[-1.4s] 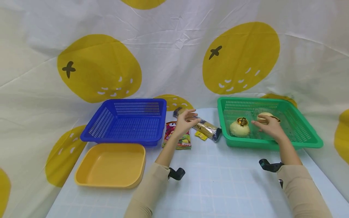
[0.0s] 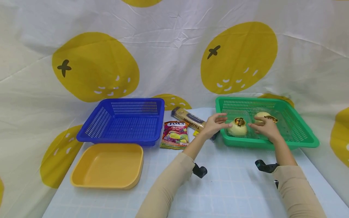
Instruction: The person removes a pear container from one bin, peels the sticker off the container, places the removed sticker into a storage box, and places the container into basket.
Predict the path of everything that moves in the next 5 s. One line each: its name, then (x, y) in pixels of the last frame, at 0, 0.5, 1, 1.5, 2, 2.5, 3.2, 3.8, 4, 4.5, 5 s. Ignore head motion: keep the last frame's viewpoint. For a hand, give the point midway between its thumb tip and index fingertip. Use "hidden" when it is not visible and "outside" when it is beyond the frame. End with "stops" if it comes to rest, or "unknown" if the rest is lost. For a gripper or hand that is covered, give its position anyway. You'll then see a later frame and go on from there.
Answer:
clear plastic container with pear: (238, 128) (238, 127) (239, 123) (240, 119) (242, 117) (242, 114) (236, 115) (220, 122) (214, 125) (204, 133) (197, 142)
round black and yellow sticker: (240, 122) (239, 121) (237, 120) (243, 114) (245, 111) (245, 109) (237, 108) (222, 115) (217, 118) (206, 128) (199, 137)
left hand: (230, 120) (229, 121) (230, 122) (234, 119) (234, 119) (232, 116) (222, 118) (205, 126) (201, 130) (189, 141) (182, 150)
right hand: (253, 121) (253, 122) (251, 123) (257, 118) (259, 116) (258, 113) (254, 114) (238, 121) (234, 124) (221, 135) (214, 144)

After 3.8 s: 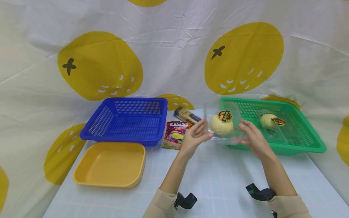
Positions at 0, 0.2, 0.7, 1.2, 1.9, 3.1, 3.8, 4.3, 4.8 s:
clear plastic container with pear: (224, 124) (217, 126) (207, 134) (199, 143) (194, 158) (193, 166) stops
round black and yellow sticker: (225, 116) (220, 119) (208, 129) (202, 138) (196, 152) (193, 161) stops
left hand: (208, 127) (203, 131) (191, 141) (184, 151) (177, 166) (176, 172) (178, 163) (188, 155) (190, 157)
right hand: (242, 122) (237, 125) (224, 136) (217, 146) (211, 160) (208, 168) (208, 164) stops

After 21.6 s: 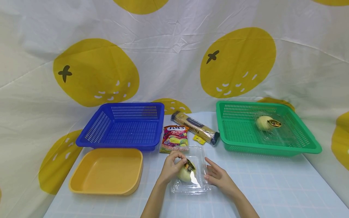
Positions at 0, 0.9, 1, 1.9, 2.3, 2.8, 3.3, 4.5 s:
round black and yellow sticker: (189, 166) (187, 165) (187, 165) (186, 164) (186, 163) (180, 159) (158, 161) (108, 167)
left hand: (185, 163) (184, 161) (184, 161) (184, 162) (183, 160) (177, 157) (153, 159) (102, 167)

